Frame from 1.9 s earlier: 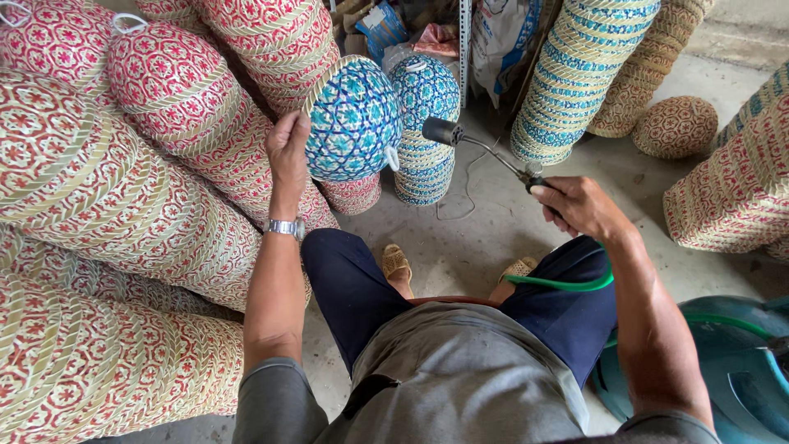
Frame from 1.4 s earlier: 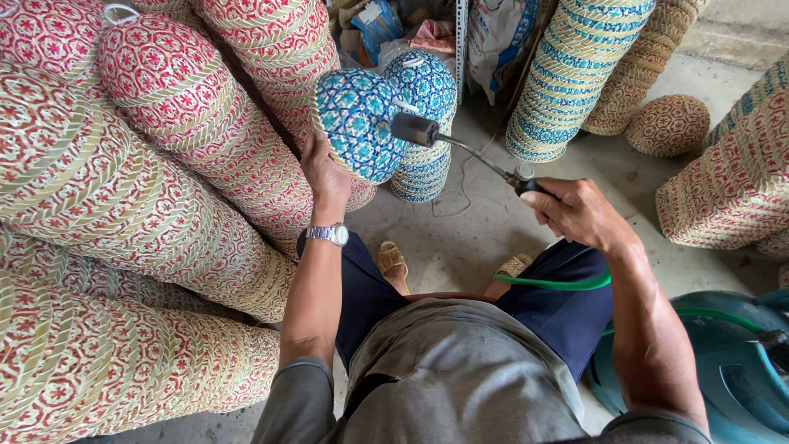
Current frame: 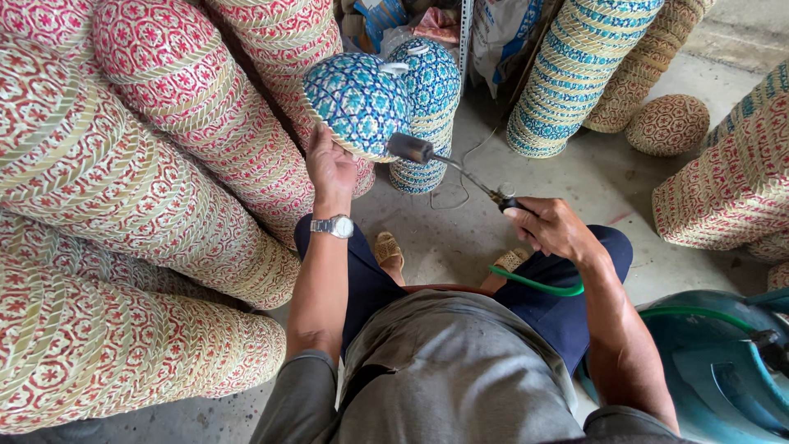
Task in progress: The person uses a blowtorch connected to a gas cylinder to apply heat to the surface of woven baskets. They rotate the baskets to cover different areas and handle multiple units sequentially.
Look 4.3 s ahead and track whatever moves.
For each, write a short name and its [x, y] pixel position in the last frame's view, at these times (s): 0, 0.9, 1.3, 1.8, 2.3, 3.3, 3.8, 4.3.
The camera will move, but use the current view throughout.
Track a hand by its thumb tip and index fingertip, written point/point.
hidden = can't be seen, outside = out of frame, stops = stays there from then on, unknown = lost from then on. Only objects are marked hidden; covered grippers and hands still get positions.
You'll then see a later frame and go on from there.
gas blowtorch with green hose: [469, 175] [481, 168] [457, 167] [476, 151] [446, 116] [487, 136] [439, 172] [430, 190]
blue patterned woven dome basket: [355, 106] [335, 114] [354, 125] [324, 118] [379, 130] [455, 227] [399, 137] [338, 117]
left hand: [321, 129]/[324, 112] [290, 140]/[302, 129] [348, 154]/[350, 143] [343, 181]/[351, 173] [378, 198]/[387, 188] [421, 182]/[417, 178] [365, 185]/[360, 170] [340, 175]/[313, 163]
right hand: [507, 210]/[518, 228] [520, 200]/[528, 221] [499, 203]/[512, 222] [514, 186]/[526, 208] [484, 155]/[495, 171] [503, 198]/[519, 189] [469, 210]/[481, 212] [465, 223]/[476, 221]

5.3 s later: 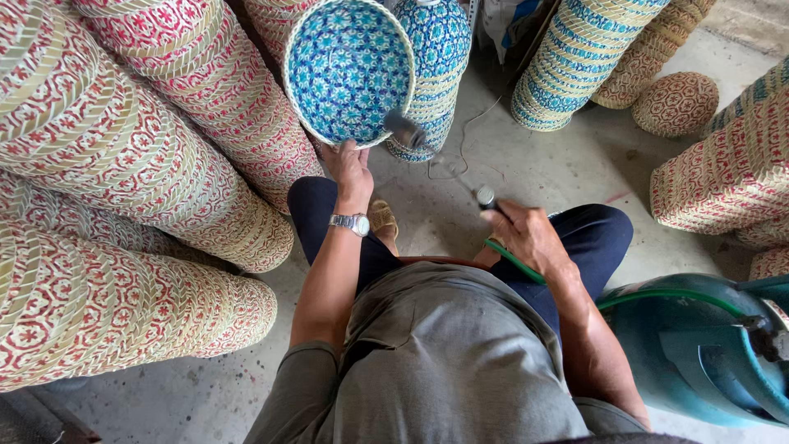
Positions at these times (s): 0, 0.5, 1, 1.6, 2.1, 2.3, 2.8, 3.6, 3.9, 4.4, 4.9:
gas blowtorch with green hose: [454, 173] [458, 168] [493, 140] [509, 126] [465, 144] [481, 163] [553, 114] [541, 102] [544, 102] [533, 102] [546, 98]
blue patterned woven dome basket: [349, 73] [326, 80] [356, 94] [398, 134] [427, 132] [429, 135] [423, 132] [460, 151] [460, 149] [464, 136] [434, 32]
left hand: [353, 140]/[327, 126] [343, 142]/[332, 139] [336, 145]/[334, 146] [345, 139]/[344, 145] [379, 141]/[376, 143] [379, 143]/[378, 145] [386, 166]/[389, 158] [407, 165]/[422, 160] [413, 163]/[427, 162] [460, 164]/[438, 134] [437, 7]/outside
right hand: [486, 213]/[496, 213] [490, 213]/[501, 217] [525, 187]/[533, 205] [538, 166]/[548, 194] [500, 184]/[512, 183] [500, 198]/[515, 201] [548, 171]/[551, 190] [521, 157]/[527, 166] [522, 155]/[526, 164] [520, 147]/[516, 157] [537, 136]/[533, 150]

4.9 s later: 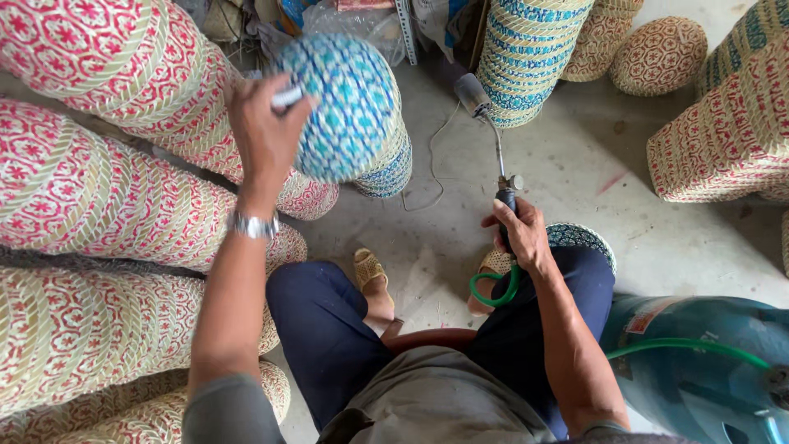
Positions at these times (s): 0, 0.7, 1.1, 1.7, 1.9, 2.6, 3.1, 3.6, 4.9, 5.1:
gas blowtorch with green hose: [498, 148] [487, 142] [481, 137] [482, 119] [496, 114] [534, 126] [546, 135] [508, 176] [594, 227] [598, 229]
blue patterned woven dome basket: [335, 106] [341, 75] [333, 75] stops
blue patterned woven dome basket: [577, 243] [577, 243] [577, 243] [577, 243] [582, 223] [559, 203] [447, 243] [415, 310] [404, 315] [403, 319]
left hand: [317, 102]/[291, 81] [337, 55]/[322, 41] [329, 69]/[300, 35] [530, 230]/[528, 223] [562, 228]/[566, 215] [528, 187]/[525, 188] [430, 230]/[433, 235] [400, 292]/[398, 294] [411, 281]/[406, 283] [404, 278]/[401, 279]
right hand: [497, 202]/[498, 215] [488, 193]/[487, 208] [481, 194]/[482, 204] [493, 184]/[501, 186] [508, 181]/[517, 184] [534, 185]/[539, 184] [529, 199]/[537, 210] [495, 226]/[500, 238] [548, 254]/[554, 266] [559, 254]/[557, 267]

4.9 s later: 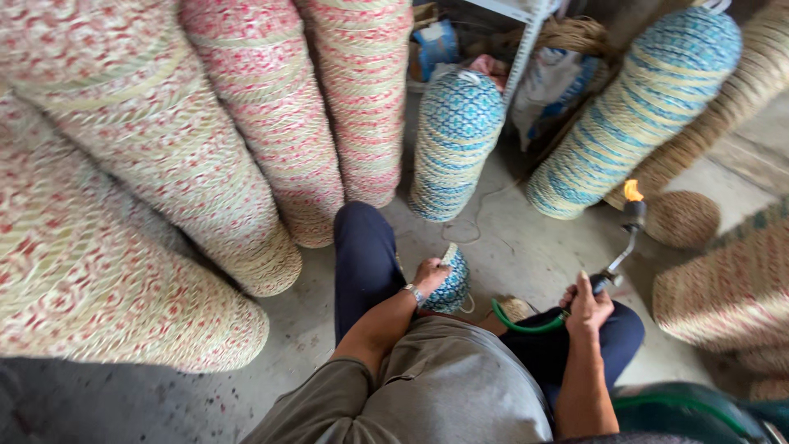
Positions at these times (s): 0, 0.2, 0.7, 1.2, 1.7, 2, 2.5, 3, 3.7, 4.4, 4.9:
gas blowtorch with green hose: [623, 254] [625, 256] [584, 220] [520, 215] [493, 233] [490, 236] [529, 205] [525, 207] [530, 210] [529, 218] [561, 186]
blue patterned woven dome basket: [445, 281] [446, 283] [440, 230] [393, 150] [384, 129] [380, 121] [395, 124] [405, 134] [403, 148] [403, 139] [443, 158]
left hand: [456, 264]/[447, 267] [454, 257]/[446, 262] [418, 208]/[420, 212] [331, 143]/[344, 157] [324, 147]/[351, 131] [316, 137]/[342, 121] [329, 106]/[346, 105] [355, 102]/[365, 132] [356, 145]/[368, 135] [356, 142]/[368, 128] [406, 156]/[412, 161]
right hand: [582, 266]/[582, 279] [590, 268]/[584, 281] [571, 247]/[562, 259] [536, 260]/[546, 281] [521, 275]/[534, 285] [524, 277]/[536, 284] [554, 250]/[566, 275] [552, 247]/[570, 265] [549, 257]/[564, 273] [551, 261]/[564, 284] [573, 233]/[583, 256]

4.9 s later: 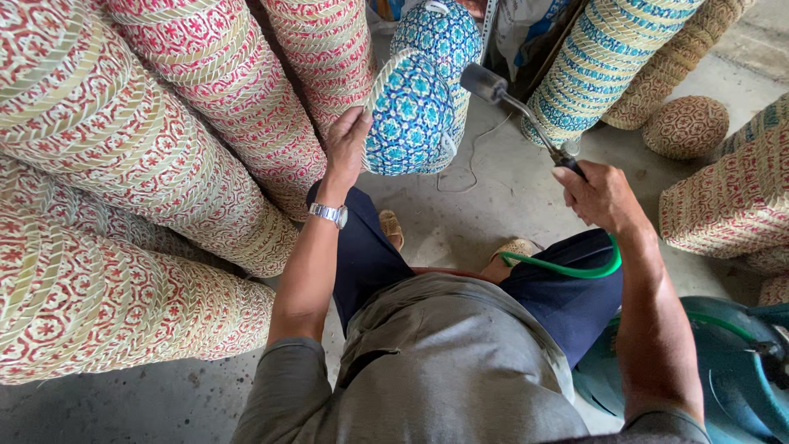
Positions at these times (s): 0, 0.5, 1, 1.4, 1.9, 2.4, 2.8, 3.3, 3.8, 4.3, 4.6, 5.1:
gas blowtorch with green hose: [536, 126] [527, 99] [541, 101] [471, 166] [461, 155] [477, 167] [517, 125] [538, 111] [491, 152] [466, 175] [473, 181] [499, 134]
blue patterned woven dome basket: [408, 113] [412, 118] [468, 178] [424, 144] [417, 123] [401, 121] [421, 135] [457, 187] [435, 150] [385, 107] [367, 102] [399, 120]
left hand: [368, 118]/[375, 122] [444, 182]/[444, 176] [419, 163]/[396, 128] [391, 182]/[391, 168] [395, 170]/[379, 151] [389, 170]/[365, 152] [407, 191]/[394, 168] [414, 183]/[412, 160] [391, 168]/[391, 157] [366, 155]/[339, 139] [352, 153]/[324, 141] [373, 166]/[354, 152]
right hand: [554, 174]/[565, 197] [505, 164]/[533, 170] [524, 165]/[545, 166] [505, 205]/[517, 207] [487, 204]/[500, 205] [497, 206]/[512, 208] [501, 184]/[525, 192] [531, 184]/[550, 180] [517, 200]/[527, 195] [494, 215]/[506, 208] [506, 224]/[516, 220] [519, 184]/[535, 182]

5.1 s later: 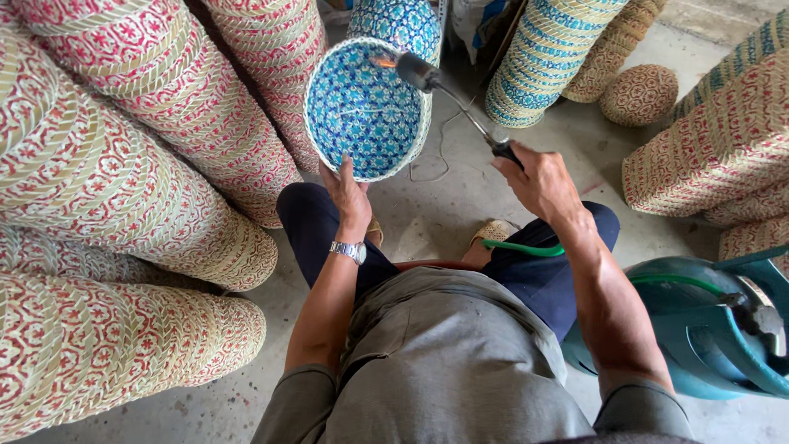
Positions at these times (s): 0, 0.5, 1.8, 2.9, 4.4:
gas blowtorch with green hose: [470, 115] [456, 119] [500, 94] [492, 140] [498, 124]
blue patterned woven dome basket: [367, 110] [392, 121] [430, 158] [339, 105] [377, 120]
left hand: [346, 160]/[325, 147] [361, 157]/[346, 144] [383, 155]/[361, 146] [286, 144]/[302, 123] [314, 124]/[324, 129]
right hand: [494, 164]/[510, 161] [487, 171]/[497, 164] [494, 157]/[504, 168] [521, 184]/[533, 203] [530, 172]/[543, 193]

